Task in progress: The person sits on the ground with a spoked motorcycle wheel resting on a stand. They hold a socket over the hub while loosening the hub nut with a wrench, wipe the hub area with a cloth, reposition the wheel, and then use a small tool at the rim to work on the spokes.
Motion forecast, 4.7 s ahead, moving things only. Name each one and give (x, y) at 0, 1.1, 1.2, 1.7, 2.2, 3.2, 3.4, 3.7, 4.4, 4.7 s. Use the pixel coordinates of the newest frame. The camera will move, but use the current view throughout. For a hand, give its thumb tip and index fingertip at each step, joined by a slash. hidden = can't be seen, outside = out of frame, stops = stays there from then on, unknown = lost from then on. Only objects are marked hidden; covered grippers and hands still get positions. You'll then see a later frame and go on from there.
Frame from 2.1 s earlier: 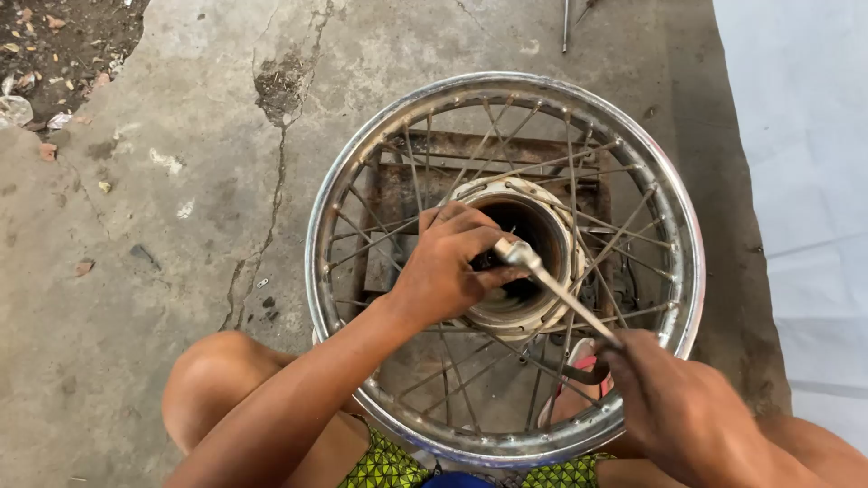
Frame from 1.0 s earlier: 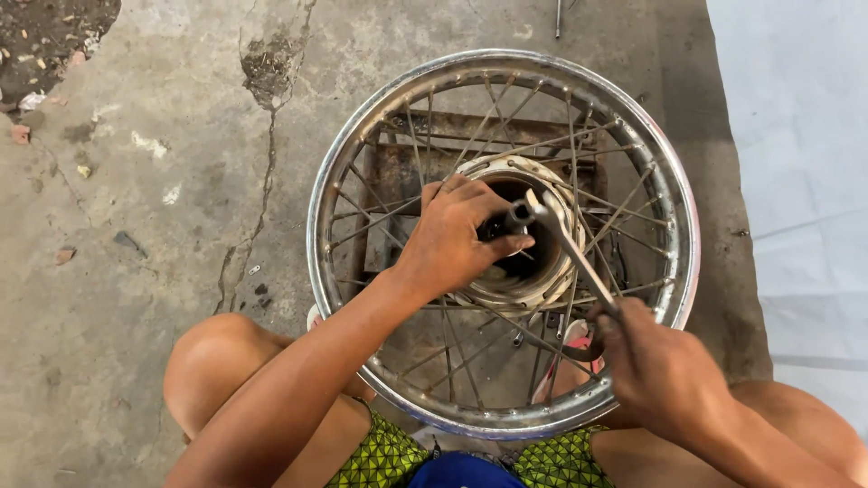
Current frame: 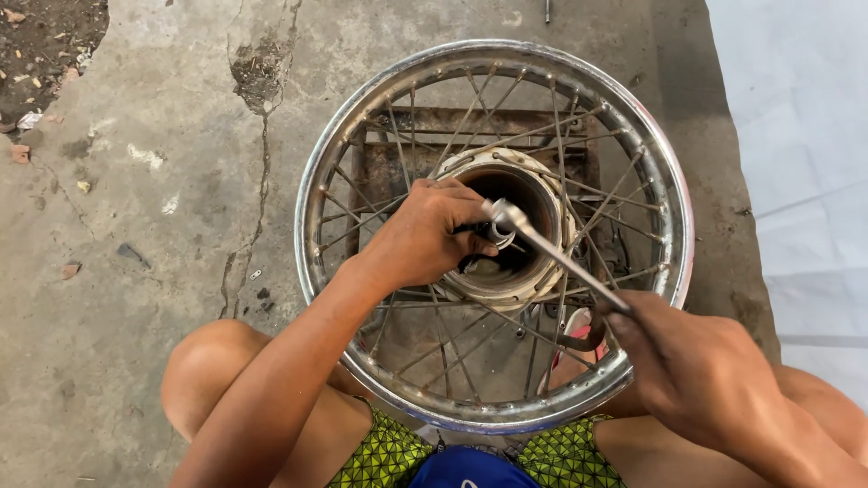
deep metal socket: (486, 220) (437, 130) (440, 130) (438, 128) (436, 128) (458, 155) (457, 154) (452, 153) (449, 150) (444, 148)
steel combination wrench: (570, 266) (568, 274) (570, 267) (635, 248) (565, 277) (560, 272) (664, 274) (630, 275) (683, 289) (660, 274)
left hand: (492, 250)/(506, 226) (468, 168)/(455, 147) (469, 168)/(455, 148) (467, 168)/(453, 144) (469, 165)/(454, 152) (483, 195)/(474, 179) (483, 194)/(471, 175) (475, 179)/(468, 169) (474, 172)/(468, 158) (470, 168)/(461, 162)
right hand: (625, 332)/(615, 305) (597, 335)/(596, 313) (609, 326)/(608, 300) (645, 314)/(639, 278) (607, 334)/(606, 319) (609, 326)/(604, 302) (673, 329)/(671, 305) (653, 339)/(654, 313) (652, 336)/(645, 307) (662, 347)/(642, 315)

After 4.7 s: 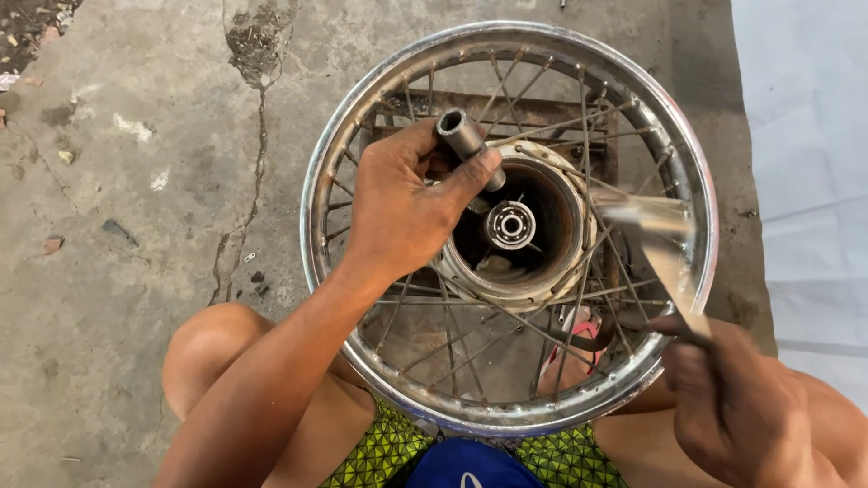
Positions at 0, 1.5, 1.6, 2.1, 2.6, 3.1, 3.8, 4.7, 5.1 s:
deep metal socket: (469, 146) (458, 133) (457, 133) (466, 147) (491, 176) (518, 206) (512, 210) (518, 216) (520, 217)
steel combination wrench: (677, 285) (630, 286) (600, 268) (640, 258) (588, 282) (679, 269) (589, 265) (846, 339) (817, 320)
left hand: (496, 169)/(486, 163) (488, 156)/(479, 143) (486, 155)/(478, 142) (491, 166)/(484, 165) (507, 204)/(505, 186) (516, 232)/(527, 203) (523, 236)/(524, 205) stops
right hand: (675, 359)/(656, 326) (664, 330)/(652, 325) (631, 337)/(639, 324) (663, 341)/(665, 276) (655, 345)/(641, 313) (720, 344)/(699, 330) (634, 363)/(637, 353) (700, 357)/(700, 324) (684, 350)/(673, 343)

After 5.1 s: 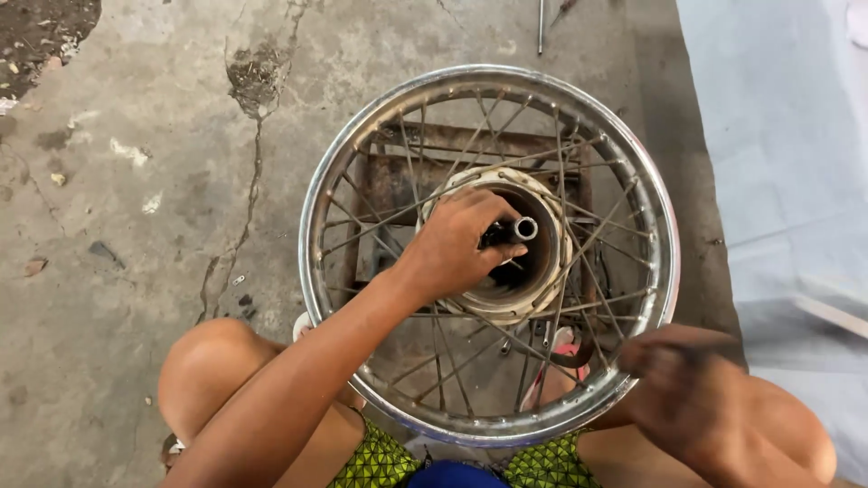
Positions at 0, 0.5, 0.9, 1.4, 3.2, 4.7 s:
steel combination wrench: (773, 325) (576, 263) (584, 280) (630, 247) (603, 254) (603, 266)
right hand: (661, 356)/(651, 349) (611, 308)/(615, 294) (614, 329)/(608, 313) (667, 304)/(645, 319) (651, 319)/(643, 333) (640, 325)/(627, 341)

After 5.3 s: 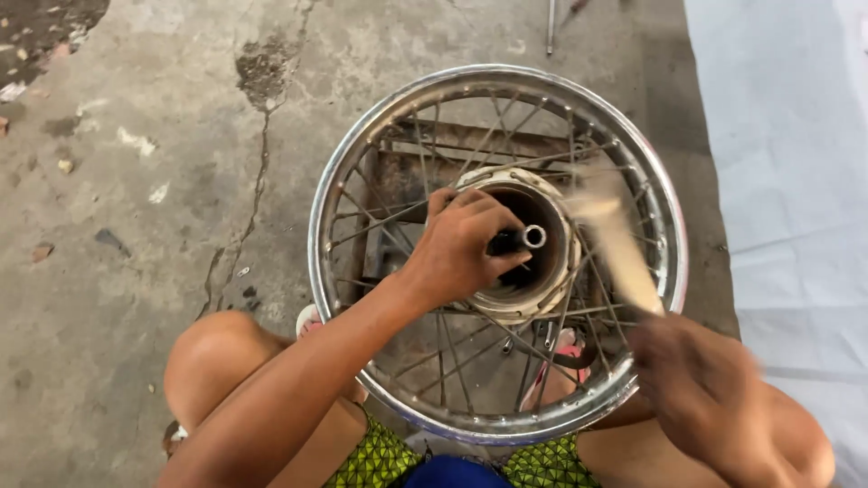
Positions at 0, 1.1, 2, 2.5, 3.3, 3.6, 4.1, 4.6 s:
spoked motorcycle wheel: (500, 252) (500, 252) (500, 252) (500, 252) (505, 239) (507, 233) (505, 220) (510, 219)
deep metal socket: (521, 240) (518, 246) (522, 239) (508, 236) (404, 169) (405, 164) (405, 164) (420, 163)
steel combination wrench: (631, 274) (617, 279) (616, 288) (579, 274) (695, 202) (593, 222) (575, 257) (552, 261)
left hand: (516, 255)/(513, 233) (514, 260)/(512, 234) (510, 252)/(518, 223) (515, 257)/(510, 233) (423, 162)/(426, 161) (431, 168)/(432, 154) (428, 176)/(430, 162) (443, 186)/(447, 167)
right hand: (648, 334)/(630, 369) (655, 344)/(638, 377) (634, 316)/(631, 328) (612, 321)/(607, 351) (659, 251)/(648, 256) (613, 273)/(611, 245) (613, 289)/(614, 269) (597, 294)/(594, 264)

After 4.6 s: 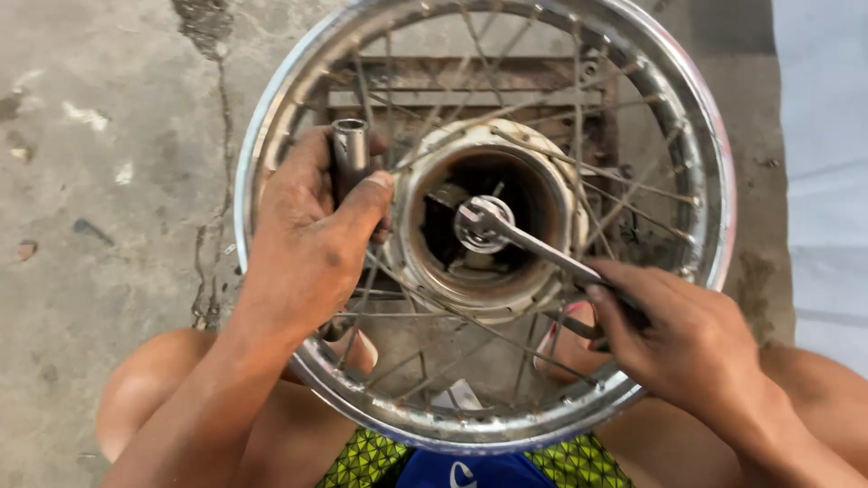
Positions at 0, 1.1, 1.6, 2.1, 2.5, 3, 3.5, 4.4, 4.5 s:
spoked motorcycle wheel: (486, 224) (546, 198) (469, 245) (452, 274) (470, 244) (474, 247) (457, 233) (450, 240) (449, 239)
deep metal socket: (351, 159) (600, 275) (505, 304) (390, 217) (318, 156) (267, 125) (380, 223) (371, 204) (372, 205)
steel combination wrench: (552, 255) (586, 260) (534, 281) (460, 202) (356, 122) (289, 107) (415, 204) (403, 181) (404, 182)
grey-brown cloth rag: hidden (643, 280) outside (649, 140) (637, 169) (622, 190) (604, 166) (609, 149) (605, 146)
left hand: (387, 189)/(392, 157) (599, 281)/(618, 245) (492, 302)/(526, 254) (387, 180)/(382, 186) (344, 153)/(317, 163) (291, 132)/(252, 93) (399, 229)/(364, 194) (390, 215)/(360, 205) (389, 213)/(360, 203)
right hand: (610, 297)/(606, 259) (659, 263)/(666, 262) outside (533, 195)/(527, 152) (566, 302)/(580, 295) (506, 335)/(494, 277) (491, 319)/(499, 268) (557, 235)/(528, 228) (561, 230)/(524, 226)

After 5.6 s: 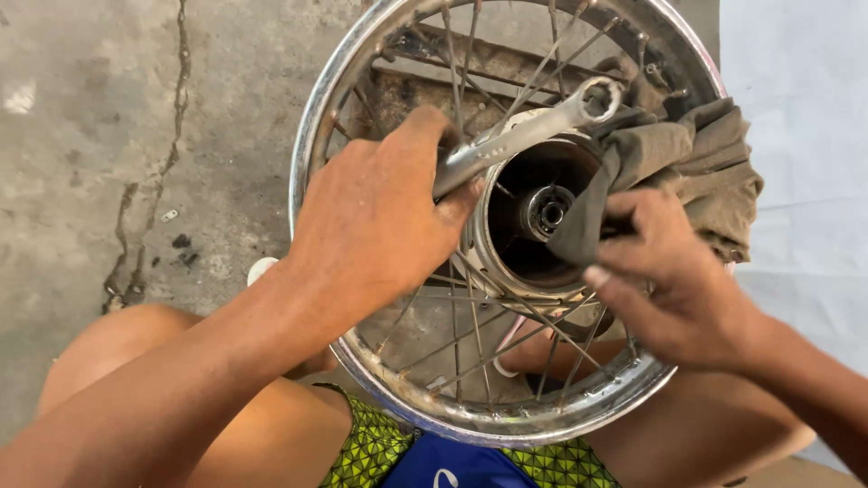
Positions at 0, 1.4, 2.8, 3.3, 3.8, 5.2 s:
spoked motorcycle wheel: (529, 214) (554, 203) (559, 203) (591, 210) (548, 226) outside
deep metal socket: (454, 169) (452, 168) (467, 159) (462, 160) (570, 59) hidden
steel combination wrench: (495, 149) (477, 159) (500, 148) (519, 116) (602, 35) hidden
grey-brown cloth rag: (665, 176) (749, 151) (733, 193) hidden hidden hidden
left hand: (465, 189)/(436, 143) (482, 199)/(424, 190) (495, 169)/(437, 193) (494, 185)/(476, 198) (593, 73)/(548, 107) outside
right hand: (598, 277)/(563, 253) (845, 156)/(742, 163) (615, 272)/(597, 265) unknown

